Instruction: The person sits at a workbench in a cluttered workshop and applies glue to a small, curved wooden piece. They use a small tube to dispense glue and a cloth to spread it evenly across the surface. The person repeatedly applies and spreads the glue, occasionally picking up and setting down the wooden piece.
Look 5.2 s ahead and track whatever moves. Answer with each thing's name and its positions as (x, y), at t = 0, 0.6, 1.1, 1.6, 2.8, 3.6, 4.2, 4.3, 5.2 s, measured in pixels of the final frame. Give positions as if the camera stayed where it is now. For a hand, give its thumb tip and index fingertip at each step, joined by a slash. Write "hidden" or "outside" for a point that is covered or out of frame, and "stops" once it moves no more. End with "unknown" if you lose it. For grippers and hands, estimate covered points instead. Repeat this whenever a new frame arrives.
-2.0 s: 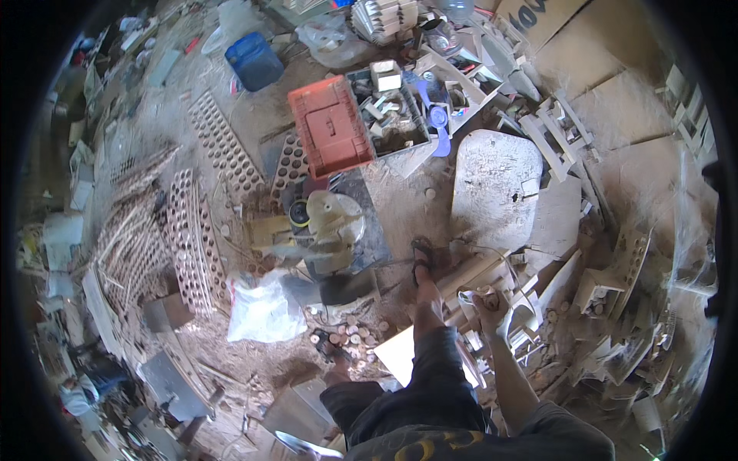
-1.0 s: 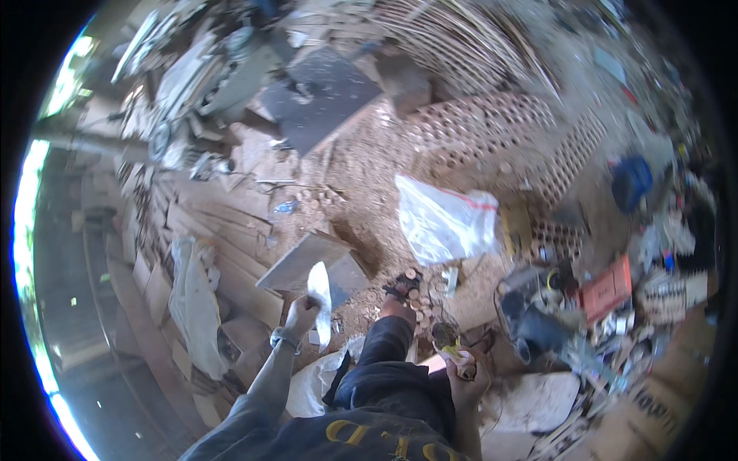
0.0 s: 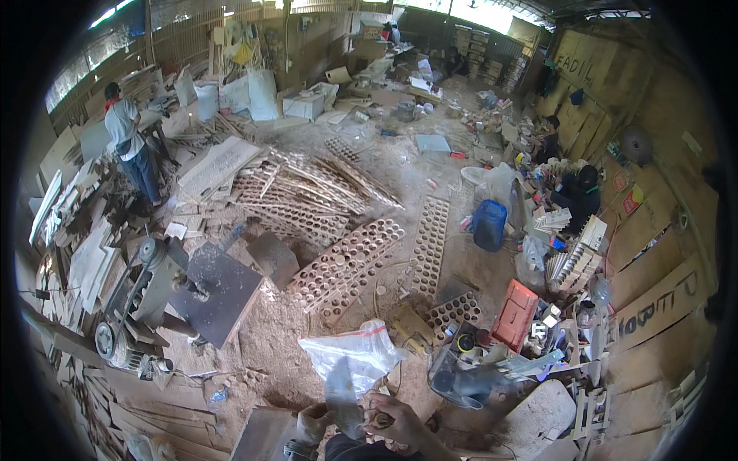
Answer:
curved sandpaper piece with pale backing: (343, 395) (373, 403) (381, 411) (382, 413) (425, 421) outside outside outside outside
glue bottle with pink cloth on its neck: (379, 421) (380, 432) (386, 436) (393, 436) (421, 443) outside outside outside outside
left hand: (334, 413)/(333, 407) (356, 414)/(360, 413) (357, 424)/(364, 423) (362, 426)/(363, 425) (395, 430)/(395, 429) outside outside outside outside
right hand: (366, 428)/(372, 410) (369, 436)/(378, 423) (370, 441)/(382, 429) (377, 439)/(386, 426) (409, 444)/(421, 433) outside outside outside outside

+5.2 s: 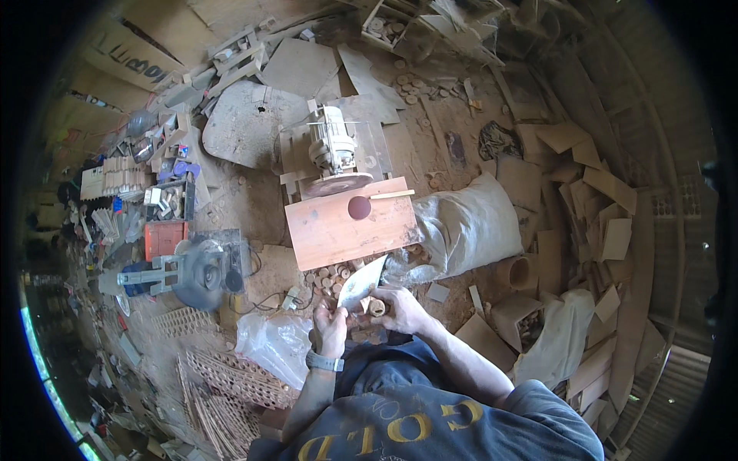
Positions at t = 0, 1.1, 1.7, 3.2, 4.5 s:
curved sandpaper piece with pale backing: (361, 284) (355, 292) (384, 287) (341, 240) (349, 218)
glue bottle with pink cloth on its neck: (374, 308) (382, 318) (412, 316) (362, 244) (341, 268)
left hand: (343, 308)/(343, 305) (348, 310)/(346, 307) (384, 301)/(383, 297) (329, 243)/(320, 235) (351, 277)/(341, 265)
right hand: (372, 322)/(372, 301) (382, 328)/(383, 313) (405, 324)/(414, 315) (365, 236)/(370, 232) (344, 257)/(338, 244)

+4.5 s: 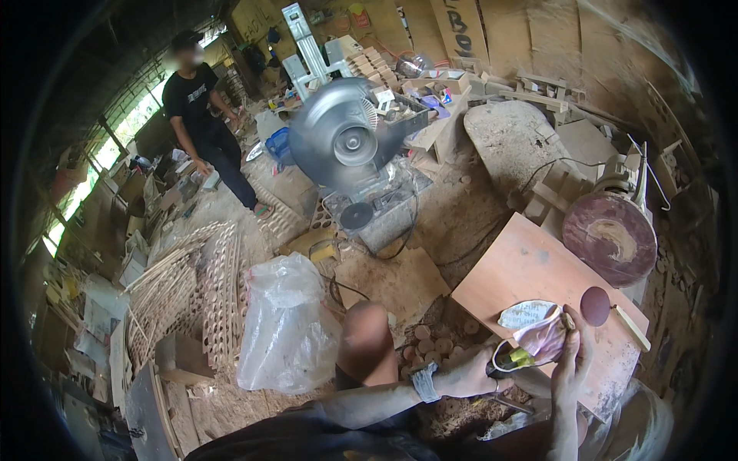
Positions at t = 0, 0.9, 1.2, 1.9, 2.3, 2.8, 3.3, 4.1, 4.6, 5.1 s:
glue bottle with pink cloth on its neck: (525, 352) (487, 338) (485, 336) (648, 320) (615, 305) (609, 296) (600, 281) (578, 266) (573, 265) (583, 249)
left hand: (512, 384)/(516, 352) (495, 367)/(500, 342) (499, 371)/(497, 357) (508, 322)/(504, 308) (509, 328)/(510, 306) (563, 323)/(565, 278) (577, 318)/(579, 303) (583, 285)/(578, 276) (573, 275)/(585, 254) (574, 271)/(581, 251)
right hand: (574, 332)/(570, 307) (517, 358)/(528, 346) (503, 366)/(527, 340) (630, 312)/(630, 297) (592, 306)/(584, 296) (580, 299)/(580, 291) (658, 228)/(632, 233) (631, 226)/(602, 234) (627, 222)/(603, 232) (600, 231)/(601, 236)

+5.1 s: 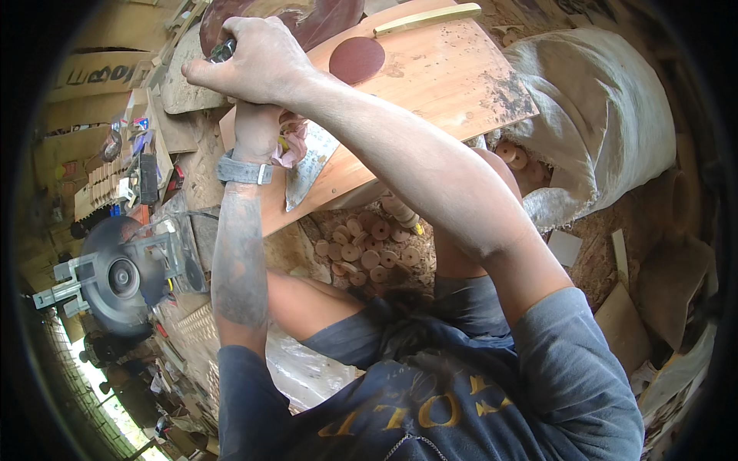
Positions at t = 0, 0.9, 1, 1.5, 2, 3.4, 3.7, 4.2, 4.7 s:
curved sandpaper piece with pale backing: (311, 159) (311, 159) (311, 159) (311, 159) (316, 150) (318, 144) (312, 150) (311, 153) (316, 147)
glue bottle with pink cloth on its neck: (244, 75) (242, 79) (241, 80) (240, 105) (220, 127) (230, 142) (220, 150) (120, 266) (111, 209)
left hand: (282, 84)/(272, 63) (292, 92)/(279, 71) (295, 95)/(283, 74) (287, 93)/(272, 98) (257, 103)/(249, 120) (257, 121)/(259, 142) (255, 127)/(250, 141) (83, 265)/(99, 266) (110, 149)/(134, 139)
right hand: (189, 73)/(232, 48) (200, 87)/(235, 57) (200, 93)/(233, 61) (271, 34)/(290, 41) (335, 131)/(343, 105) (336, 130)/(345, 107) (334, 130)/(344, 106) (334, 128)/(344, 105) (263, 49)/(285, 73)

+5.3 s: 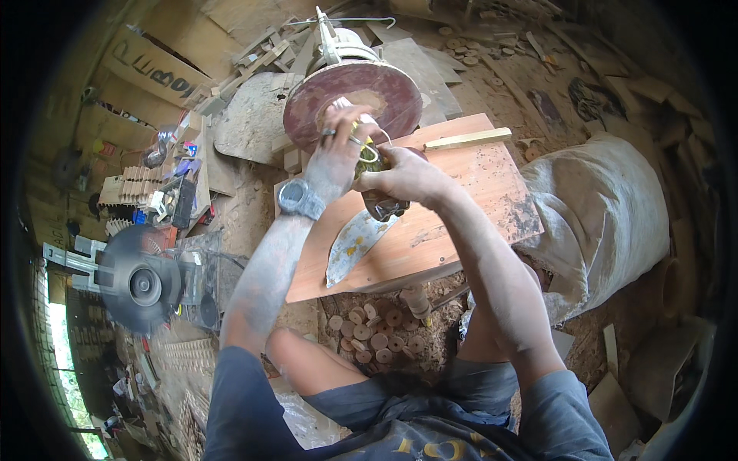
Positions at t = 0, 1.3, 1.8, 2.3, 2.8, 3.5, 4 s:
glue bottle with pink cloth on its neck: (372, 171) (379, 163) (372, 159) (154, 277) (272, 355) (266, 334) (267, 309)
left hand: (360, 160)/(374, 130) (370, 128)/(381, 135) (369, 143)/(369, 136) (150, 256)/(147, 253) (285, 343)/(278, 337) (264, 319)/(265, 323) (276, 311)/(280, 316)
right hand: (360, 187)/(367, 171) (366, 175)/(373, 163) (377, 186)/(383, 171) (400, 164)/(411, 153) (383, 161)/(395, 164) (413, 211)/(425, 213) (414, 219)/(424, 219)

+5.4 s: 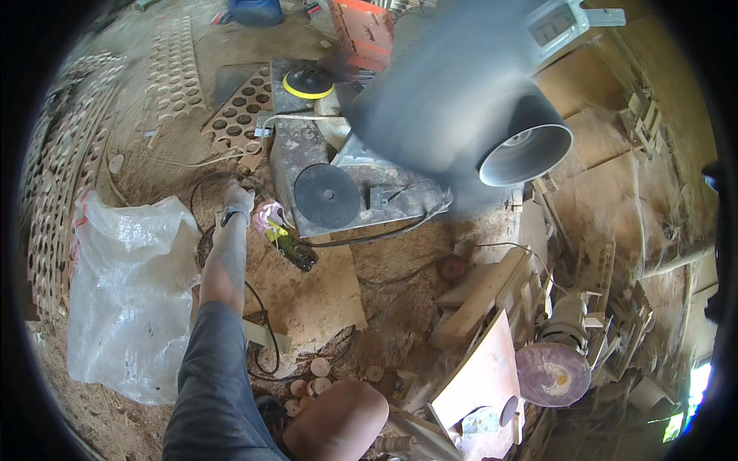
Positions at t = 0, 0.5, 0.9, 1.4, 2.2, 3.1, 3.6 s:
curved sandpaper piece with pale backing: (481, 421) (481, 421) (481, 421) (481, 421) (479, 418) (554, 382) (555, 379)
left hand: (249, 190)/(239, 185) (244, 189)/(232, 190) (234, 175)/(228, 177) (258, 280)/(251, 266) (443, 426)/(464, 416) (547, 356)/(545, 350) (547, 356)/(543, 346)
right hand: (485, 441)/(485, 443) (479, 445)/(479, 447) outside outside (482, 426)/(490, 412) (554, 401)/(562, 397) (557, 394)/(563, 392)

